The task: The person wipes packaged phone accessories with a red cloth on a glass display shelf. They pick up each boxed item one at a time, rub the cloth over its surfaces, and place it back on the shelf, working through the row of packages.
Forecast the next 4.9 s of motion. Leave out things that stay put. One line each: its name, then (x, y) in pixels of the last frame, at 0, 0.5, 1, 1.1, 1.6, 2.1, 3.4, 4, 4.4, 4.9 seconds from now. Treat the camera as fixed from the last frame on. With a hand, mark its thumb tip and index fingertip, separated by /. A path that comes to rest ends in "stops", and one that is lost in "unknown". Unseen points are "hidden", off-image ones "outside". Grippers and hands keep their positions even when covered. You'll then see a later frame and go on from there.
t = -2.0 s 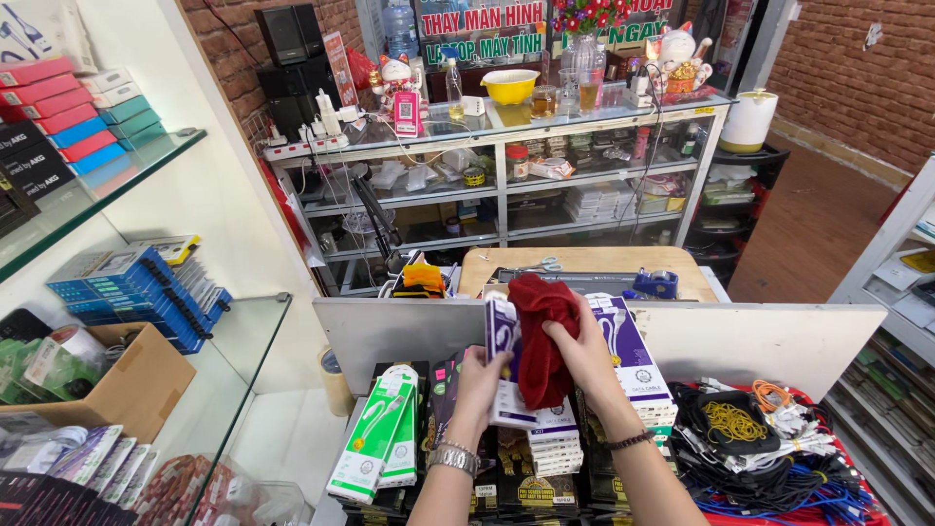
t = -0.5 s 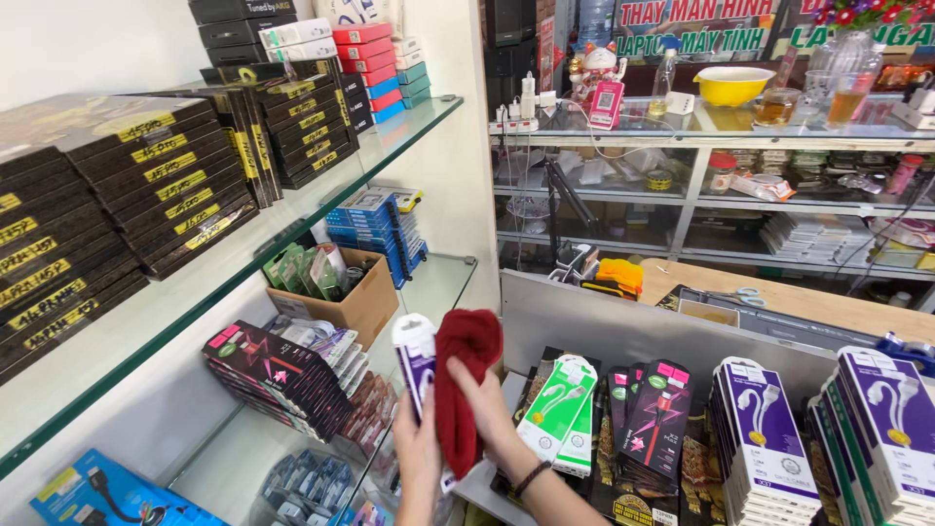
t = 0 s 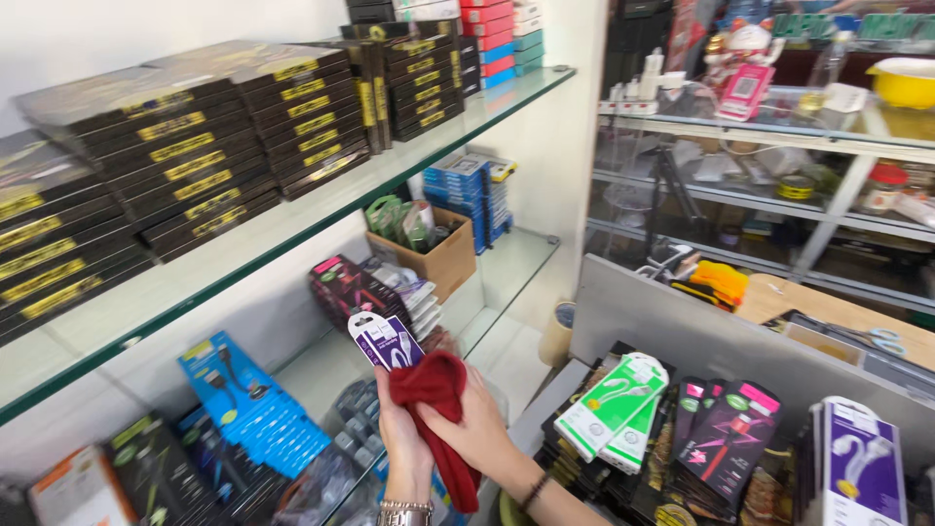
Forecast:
red cloth: (435, 409) (446, 453) (473, 393) (475, 392) (505, 407) (587, 467) (617, 456) (555, 419) (581, 346) (483, 403)
purple and white cable box: (394, 358) (371, 406) (349, 359) stops
purple and white cable box: (862, 470) (862, 470) (862, 470) (862, 470) (862, 470) (862, 470) (842, 481) (553, 355) (546, 442) (444, 421)
left hand: (387, 375)/(413, 358) (335, 415)/(356, 391) (351, 353)/(308, 361) (374, 353)/(329, 346) (482, 360)/(454, 327) (875, 509)/(780, 448) (855, 516)/(779, 458) (514, 381)/(546, 373) (538, 442)/(523, 409) (437, 403)/(428, 384)
right hand: (422, 406)/(437, 357) (427, 440)/(427, 426) (466, 380)/(465, 380) (465, 379)/(462, 379) (500, 396)/(491, 393) (591, 442)/(568, 442) (628, 433)/(592, 437) (552, 417)/(574, 367) (566, 327)/(556, 323) (476, 393)/(467, 389)

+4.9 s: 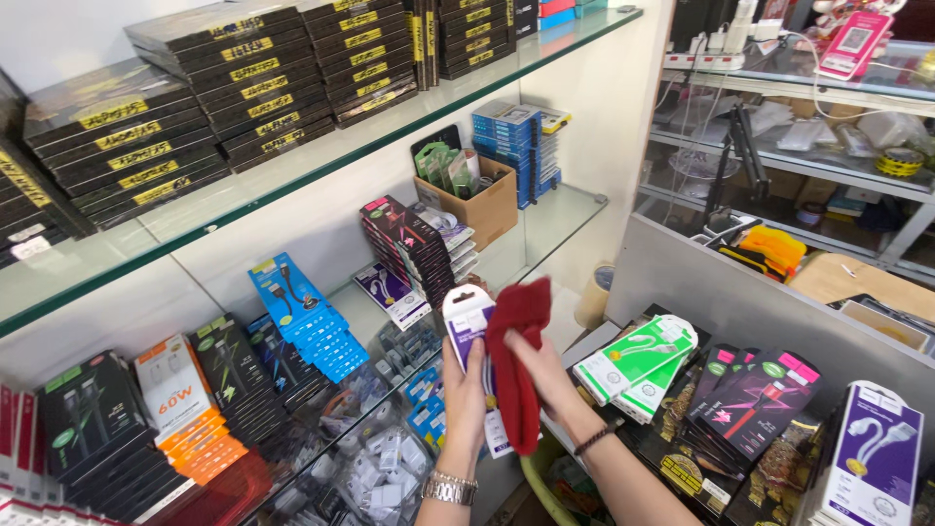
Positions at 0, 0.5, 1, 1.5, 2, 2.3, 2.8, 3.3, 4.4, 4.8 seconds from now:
red cloth: (516, 351) (479, 399) (480, 398) (499, 359) (558, 376) (732, 444) outside outside (557, 337) (531, 305)
purple and white cable box: (476, 358) (420, 354) (421, 343) (394, 294) stops
purple and white cable box: (872, 460) (872, 460) (872, 460) (872, 460) (872, 460) (872, 460) (910, 460) (896, 455) (547, 253) (519, 241)
stack of purple cable boxes: (863, 472) (863, 472) (863, 472) (863, 472) (863, 472) (863, 472) (903, 479) (894, 475) (546, 267) (516, 246)
left hand: (471, 343)/(465, 326) (413, 336)/(414, 326) (396, 333)/(404, 326) (399, 293)/(365, 292) (494, 322)/(457, 298) (670, 382)/(661, 356) (841, 507)/(861, 510) (858, 485)/(863, 508) (542, 273)/(544, 269) (520, 258)/(506, 254)
right hand: (510, 340)/(501, 337) (472, 394)/(467, 379) (464, 390)/(474, 347) (497, 345)/(501, 331) (558, 365)/(566, 350) (740, 419)/(759, 401) outside outside (564, 310)/(563, 298) (538, 287)/(534, 282)

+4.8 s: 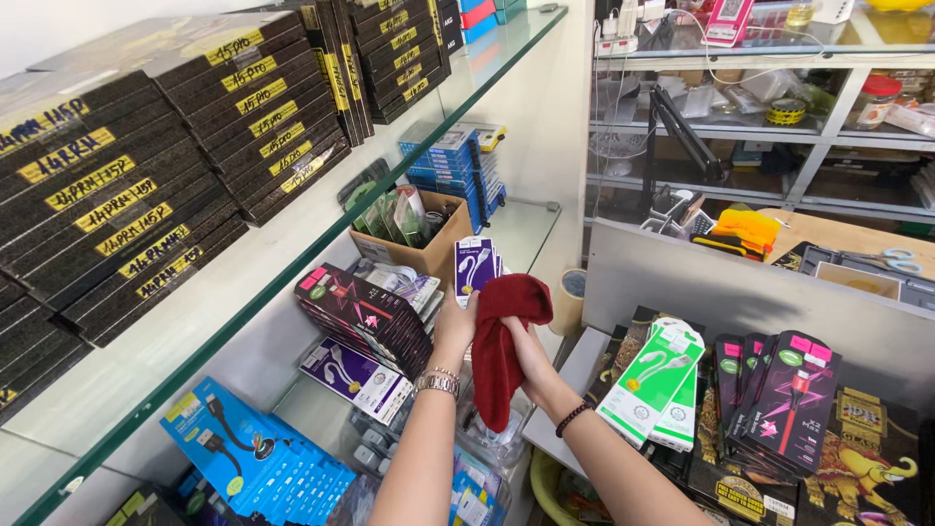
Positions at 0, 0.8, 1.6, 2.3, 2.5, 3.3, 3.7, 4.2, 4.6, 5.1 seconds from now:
red cloth: (503, 336) (503, 326) (508, 333) (476, 396) (498, 373) (527, 350) (503, 340) (513, 349) (517, 311) (490, 364)
purple and white cable box: (473, 272) (476, 312) (482, 400) (341, 381) (318, 363) (334, 367) stops
purple and white cable box: hidden (446, 284) (446, 284) (446, 284) (446, 284) (446, 284) (460, 279) (459, 343) (506, 400) (473, 401)
left hand: (477, 287)/(460, 285) (472, 341)/(478, 334) (482, 388)/(463, 368) (358, 387)/(312, 399) (322, 359)/(282, 376) (463, 313)/(442, 297) (476, 311)/(446, 286) (458, 331)/(465, 321) (502, 383)/(499, 374) (475, 399)/(465, 374)
right hand: (507, 316)/(498, 309) (488, 316)/(498, 294) (489, 312)/(488, 297) (463, 381)/(453, 370) (493, 357)/(486, 347) (535, 322)/(527, 319) (510, 317)/(505, 307) (497, 370)/(513, 341) (511, 296)/(508, 294) (488, 329)/(472, 327)

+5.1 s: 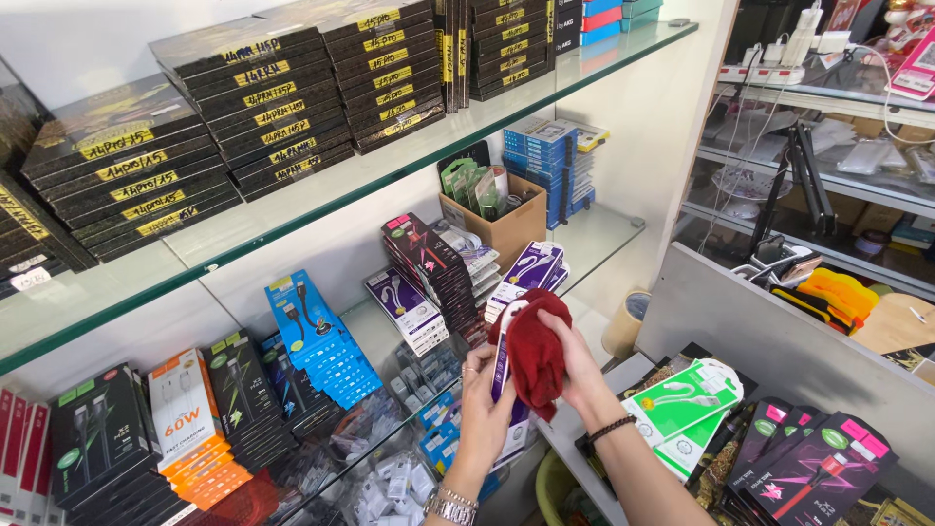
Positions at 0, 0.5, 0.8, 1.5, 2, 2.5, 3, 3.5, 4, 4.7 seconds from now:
red cloth: (535, 351) (503, 411) (522, 396) (561, 356) (536, 407) (557, 346) (510, 357) (501, 408) (539, 388) (563, 365)
purple and white cable box: (507, 373) (440, 323) (391, 298) (398, 294) (398, 294) (398, 294) (398, 294) hidden hidden hidden
purple and white cable box: (526, 276) (526, 276) (526, 276) (526, 276) (500, 344) (526, 403) (480, 353) (407, 320) (389, 283) (389, 283)
purple and white cable box: hidden hidden hidden hidden (526, 280) (526, 280) (526, 280) (526, 280) (526, 280) (541, 309)
left hand: (510, 373)/(508, 349) (434, 352)/(435, 345) (390, 307)/(374, 303) (536, 310)/(503, 273) (489, 320)/(499, 316) (511, 370)/(523, 366) (474, 355)/(472, 353) (397, 331)/(394, 327) (443, 291)/(401, 271) (530, 358)/(517, 324)
right hand: (543, 318)/(530, 313) (494, 386)/(490, 372) (516, 368)/(514, 356) (583, 319)/(576, 315) (518, 381)/(531, 361) (551, 310)/(545, 308) (505, 320)/(494, 314) (483, 384)/(483, 361) (541, 356)/(543, 346) (546, 337)/(546, 319)

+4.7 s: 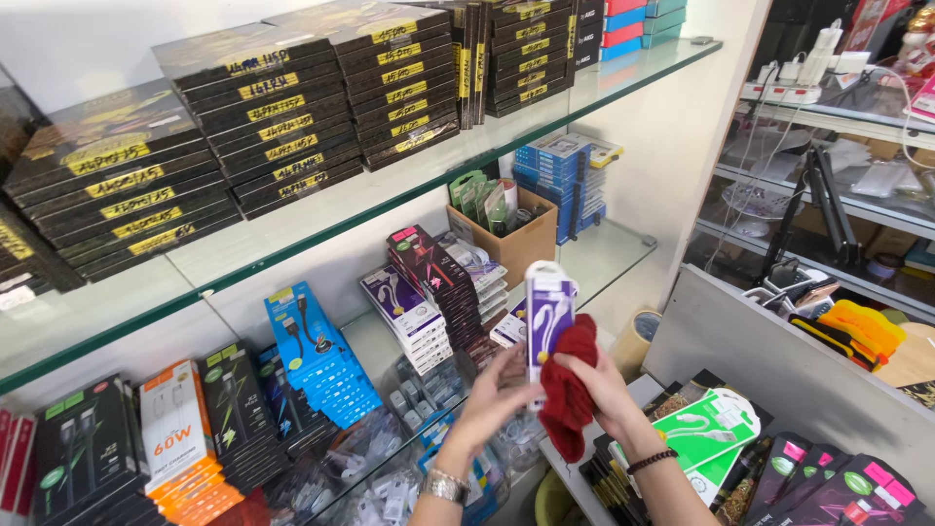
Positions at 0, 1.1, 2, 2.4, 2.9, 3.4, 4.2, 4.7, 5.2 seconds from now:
red cloth: (570, 387) (499, 386) (550, 384) (570, 357) (524, 390) (524, 371) (503, 412) (548, 418) (782, 490)
purple and white cable box: (549, 329) (464, 377) (395, 292) (395, 292) (395, 292) (395, 292) hidden hidden hidden
purple and white cable box: (511, 327) (511, 327) (511, 327) (548, 305) (494, 342) (499, 384) (377, 286) (401, 284) (403, 298)
left hand: (537, 380)/(523, 342) (461, 366)/(459, 354) (456, 312)/(429, 287) (536, 365)/(515, 308) (482, 341)/(490, 334) (508, 401)/(502, 369) (371, 279)/(354, 272) (407, 291)/(358, 284) (732, 406)/(732, 375)
right hand: (553, 357)/(553, 338) (492, 348)/(487, 336) (566, 347)/(567, 338) (571, 335)/(579, 327) (491, 416)/(523, 376) (524, 333)/(531, 314) (495, 375)/(500, 351) (530, 386)/(540, 363) (741, 426)/(790, 425)

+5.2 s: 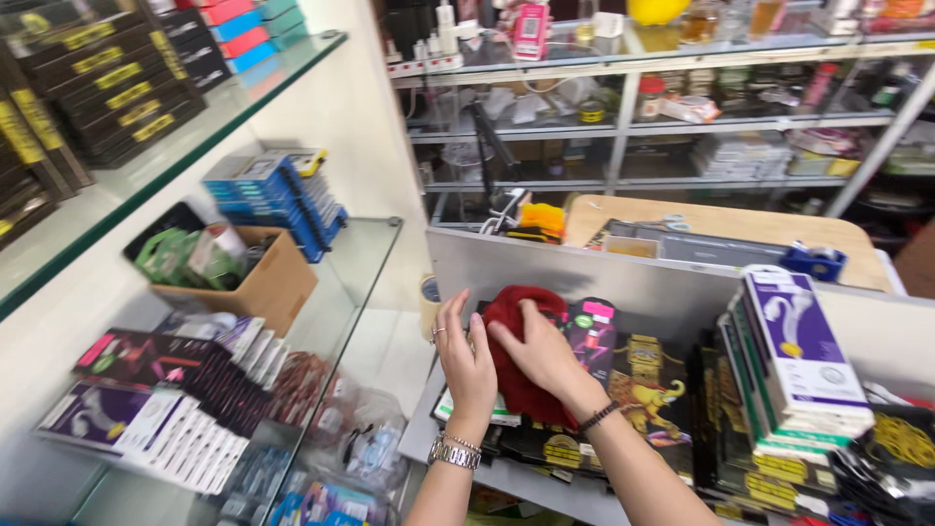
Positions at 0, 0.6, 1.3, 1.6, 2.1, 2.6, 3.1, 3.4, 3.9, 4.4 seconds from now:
red cloth: (526, 351) (538, 361) (538, 361) (538, 361) (538, 361) (538, 361) (423, 340) (402, 326) (345, 476) (305, 423)
purple and white cable box: (798, 336) (798, 336) (626, 245) (424, 263) (313, 289) (302, 296) (402, 312) (394, 396) (240, 426) (102, 421)
stack of purple and green cable boxes: (789, 365) (802, 377) (636, 263) (428, 281) (318, 325) (303, 323) stops
left hand: (475, 316)/(466, 293) (747, 331)/(740, 345) (597, 249)/(634, 251) (402, 261)/(429, 265) (301, 288)/(298, 305) (313, 290)/(276, 301) (381, 318)/(411, 302) (372, 381)/(381, 375) (225, 438)/(237, 428) (31, 403)/(42, 437)
right hand: (493, 324)/(520, 303) (852, 308)/(863, 317) (649, 257)/(634, 239) (439, 273)/(431, 262) (329, 290)/(308, 305) (488, 357)/(505, 297) (408, 370)/(412, 305) (387, 297)/(401, 270) (314, 450)/(314, 397) (295, 400)/(294, 367)

